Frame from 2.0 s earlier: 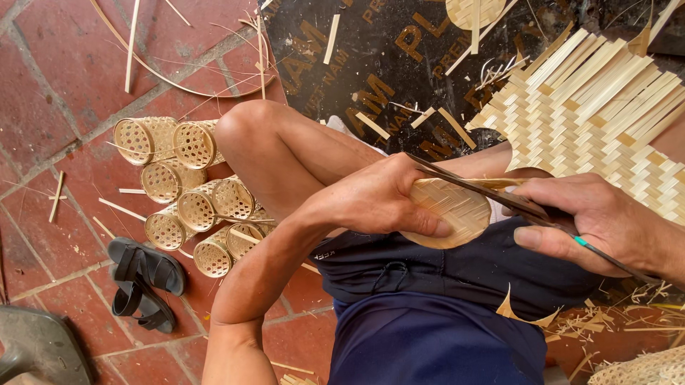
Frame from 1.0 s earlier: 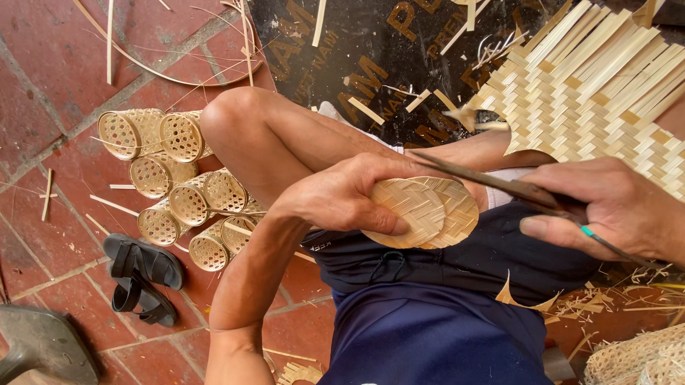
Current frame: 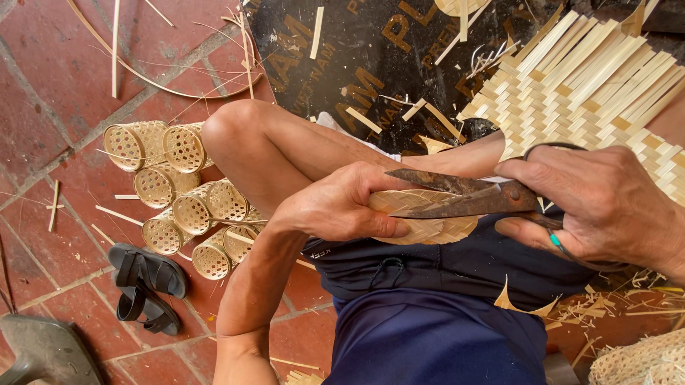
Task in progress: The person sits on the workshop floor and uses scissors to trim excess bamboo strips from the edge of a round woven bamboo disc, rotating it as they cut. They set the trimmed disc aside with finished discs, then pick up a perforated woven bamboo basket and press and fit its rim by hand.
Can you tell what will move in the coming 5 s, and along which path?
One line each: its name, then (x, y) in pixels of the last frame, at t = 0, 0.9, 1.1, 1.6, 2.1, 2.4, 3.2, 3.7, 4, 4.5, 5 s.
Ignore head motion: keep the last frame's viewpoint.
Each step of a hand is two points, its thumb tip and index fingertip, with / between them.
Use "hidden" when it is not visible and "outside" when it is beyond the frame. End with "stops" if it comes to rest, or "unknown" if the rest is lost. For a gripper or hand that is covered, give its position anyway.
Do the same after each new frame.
large dark metal scissors: (514, 197) (528, 116) (553, 27) (630, 174) outside (573, 145) (548, 145) (546, 143) (544, 139) (543, 139) (576, 142)
round woven bamboo template disc: (417, 216) (468, 142) (484, 35) (541, 185) (630, 204) (509, 157) (492, 157) (488, 163) (486, 162) (485, 162) (511, 154)
pale woven bamboo disc: (444, 219) (436, 157) (390, 95) hidden hidden hidden hidden hidden hidden hidden hidden
woven bamboo sheet: (573, 112) (573, 112) (573, 112) (573, 112) (660, 161) outside (672, 173) (670, 171) (665, 169) (666, 170) outside
left hand: (405, 232)/(429, 201) (419, 145)/(426, 145) (363, 99)/(375, 100) (443, 99)/(442, 91) (481, 118)/(492, 132) (467, 130)/(486, 140) (465, 153)/(481, 150) (470, 161)/(481, 153) (465, 159)/(477, 151) (460, 157)/(472, 149) (438, 177)/(480, 171)
right hand: (507, 233)/(506, 170) (484, 154)/(494, 130) (506, 48)/(521, 32) (573, 199)/(589, 172) (678, 231)/outside (540, 164)/(554, 141) (515, 163)/(545, 146) (507, 168)/(546, 144) (503, 167)/(543, 141) (510, 162)/(540, 143) (539, 160)/(566, 151)

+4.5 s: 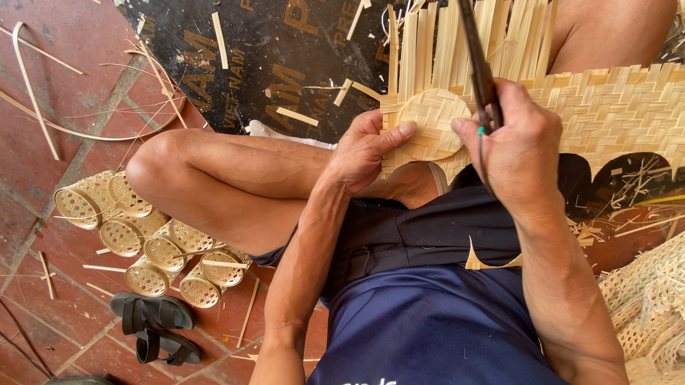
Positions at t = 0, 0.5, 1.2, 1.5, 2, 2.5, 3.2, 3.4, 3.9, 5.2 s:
large dark metal scissors: (484, 86) (517, 80) (500, 83) (497, 77) (552, 124) (492, 213) (442, 149) (441, 145) (444, 141) (459, 161)
round woven bamboo template disc: (433, 124) (457, 109) (445, 113) (446, 112) (449, 105) (356, 54) (379, 82) (391, 90) (387, 101) (381, 135)
woven bamboo sheet: (567, 109) (583, 102) (579, 105) (577, 104) (548, 84) outside outside (511, 10) (501, 54) (496, 117)
left hand: (407, 126)/(420, 114) (387, 154)/(431, 135) (434, 124)/(441, 105) (440, 127)/(445, 104) (445, 113)/(450, 108) (353, 78)/(344, 43) (370, 97)/(384, 64) (387, 107)/(399, 80) (387, 111)/(398, 99) (369, 155)/(383, 131)
right hand: (457, 119)/(481, 91) (486, 108)/(510, 91) (474, 109)/(498, 93) (472, 111)/(496, 90) (509, 135)/(548, 95) (471, 240)/(505, 208) (434, 201)/(429, 118) (436, 194)/(427, 122) (447, 194)/(415, 146) (498, 221)/(425, 178)

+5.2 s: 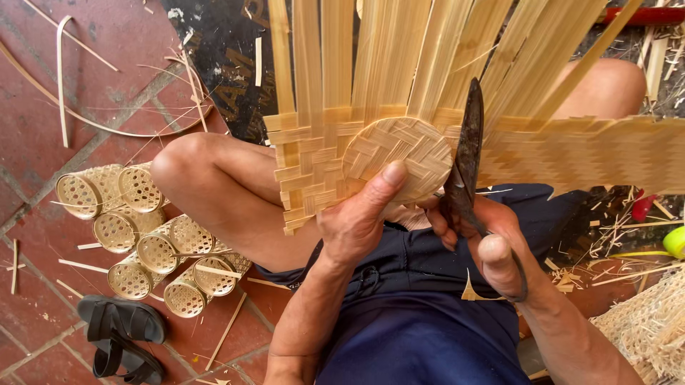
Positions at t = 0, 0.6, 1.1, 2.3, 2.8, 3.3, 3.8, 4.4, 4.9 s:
large dark metal scissors: (462, 192) (463, 207) (484, 215) (536, 184) (526, 171) (513, 164) (480, 157) (503, 134) (422, 73)
round woven bamboo template disc: (398, 159) (398, 179) (410, 193) (431, 204) (425, 215) (415, 211) (402, 208) (315, 173) (337, 163)
woven bamboo sheet: (514, 144) (499, 180) (524, 173) hidden hidden hidden hidden (358, 148) (358, 148)
fringed woven bamboo offcut: hidden hidden hidden (413, 134) (417, 142) (410, 134) (393, 129) (270, 97) (327, 77)
left hand: (387, 175)/(399, 157) (394, 188)/(390, 153) (403, 203)/(405, 169) (413, 218)/(415, 162) (412, 225)/(423, 168) (403, 221)/(419, 175) (394, 219)/(407, 180) (305, 178)/(319, 137) (328, 183)/(335, 131)
right hand: (499, 245)/(428, 208) (468, 253)/(433, 222) (486, 254)/(469, 219) (527, 233)/(513, 171) (530, 225)/(502, 143) (498, 208)/(477, 134) (474, 206)/(498, 166) (499, 182)/(480, 138) (384, 158)/(385, 120)

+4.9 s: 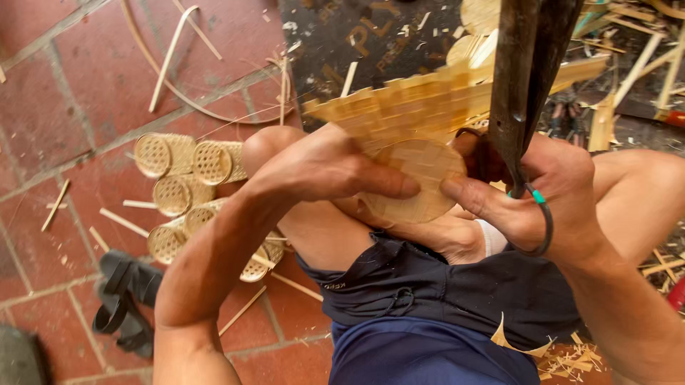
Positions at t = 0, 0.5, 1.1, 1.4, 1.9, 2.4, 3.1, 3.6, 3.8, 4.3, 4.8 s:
large dark metal scissors: (514, 123) (565, 149) (516, 205) (473, 229) (471, 187) (483, 207) (513, 214) (528, 217) (532, 212) (552, 206) (562, 198)
round woven bamboo template disc: (413, 181) (438, 136) (384, 133) (391, 137) (413, 153) (419, 160) (438, 176) (448, 177) (452, 173) (455, 176) (452, 179)
fringed woven bamboo offcut: (428, 107) (509, 70) (438, 82) (456, 84) (499, 104) (514, 128) (561, 138) (587, 150) (597, 154) (591, 162) (541, 150)
left hand: (405, 195)/(419, 153) (370, 173)/(409, 122) (383, 131)/(378, 110) (393, 139)/(388, 116) (415, 155)/(417, 134) (422, 161)/(428, 149) (444, 183)/(449, 153) (454, 183)/(467, 157) (463, 180)/(479, 155) (467, 182)/(479, 154) (462, 191)/(477, 161)
right hand: (457, 187)/(467, 155) (459, 157)/(474, 146) (445, 209)/(460, 183) (476, 273)/(446, 230) (480, 236)/(450, 200) (490, 242)/(454, 221) (575, 281)/(485, 228) (569, 275)/(503, 239) (543, 265)/(497, 219) (545, 251)/(526, 202) (568, 256)/(547, 183)

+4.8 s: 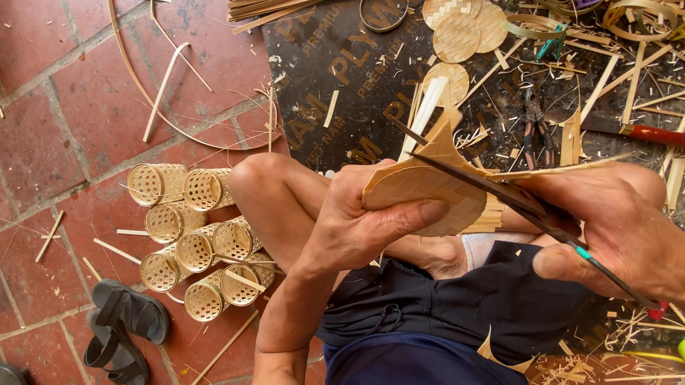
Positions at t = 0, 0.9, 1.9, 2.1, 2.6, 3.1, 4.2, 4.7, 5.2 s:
large dark metal scissors: (535, 212) (529, 203) (459, 211) (459, 193) (486, 178) (523, 215) (469, 231) (482, 235) (490, 242)
round woven bamboo template disc: (425, 200) (421, 216) (371, 244) (356, 240) (400, 219) (416, 196) (418, 200) (420, 212) (420, 221)
fringed woven bamboo offcut: (503, 171) (448, 129) (352, 146) hidden hidden hidden hidden hidden hidden
pale woven bamboo disc: hidden hidden (372, 242) (357, 236) (400, 215) (416, 193) (418, 197) (420, 210) (420, 219)
left hand: (434, 211)/(448, 182) (426, 224)/(438, 195) (373, 256)/(390, 224) (366, 249)/(377, 236) (384, 236)/(396, 214) (415, 199)/(419, 184) (419, 205)/(422, 186) (426, 219)/(431, 200) (426, 228)/(434, 212)
right hand: (542, 269)/(522, 198) (530, 251)/(516, 202) (470, 252)/(490, 216) (451, 249)/(459, 204) (431, 220)/(439, 191) (443, 225)/(457, 204) (452, 262)/(450, 242) (469, 261)/(463, 245) (481, 267)/(468, 228)

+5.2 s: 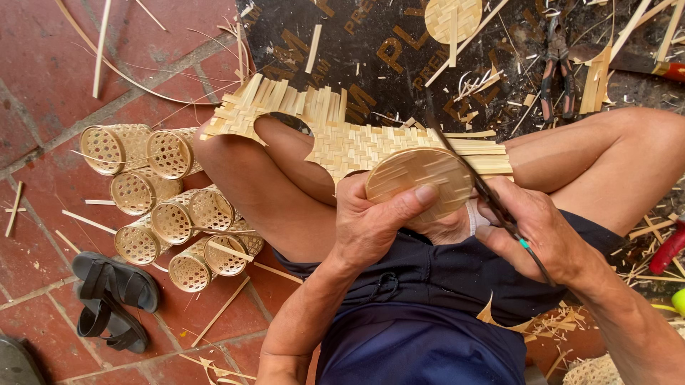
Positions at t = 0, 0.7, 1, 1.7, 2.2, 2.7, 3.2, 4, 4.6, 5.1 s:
large dark metal scissors: (495, 203) (508, 211) (508, 201) (512, 205) (546, 157) (609, 123) (593, 185) (525, 134) (341, 170) (335, 171)
round woven bamboo template disc: (420, 185) (425, 194) (426, 197) (429, 195) (436, 174) (518, 123) (573, 141) (432, 170) (329, 207) (325, 208)
woven bamboo sheet: (353, 148) (353, 148) (353, 148) (353, 148) (353, 148) (353, 148) (353, 148) (320, 200) (342, 235) (343, 239)
pale woven bamboo disc: (420, 183) (425, 192) (426, 195) (429, 193) (436, 172) (443, 21) hidden hidden hidden hidden
left hand: (427, 193)/(436, 174) (429, 202)/(439, 178) (429, 206)/(440, 184) (431, 204)/(439, 185) (443, 187)/(445, 163) (423, 10)/(429, 4) (276, 165)/(297, 181) (305, 232)/(304, 218) (320, 234)/(316, 204) (319, 212)/(319, 217)
right hand: (484, 230)/(471, 189) (496, 229)/(489, 206) (503, 233)/(494, 192) (505, 225)/(504, 207) (489, 201)/(502, 153) (544, 135)/(551, 136) (591, 156)/(595, 156) (470, 164)/(476, 144) (349, 197)/(363, 182) (343, 200)/(354, 185)

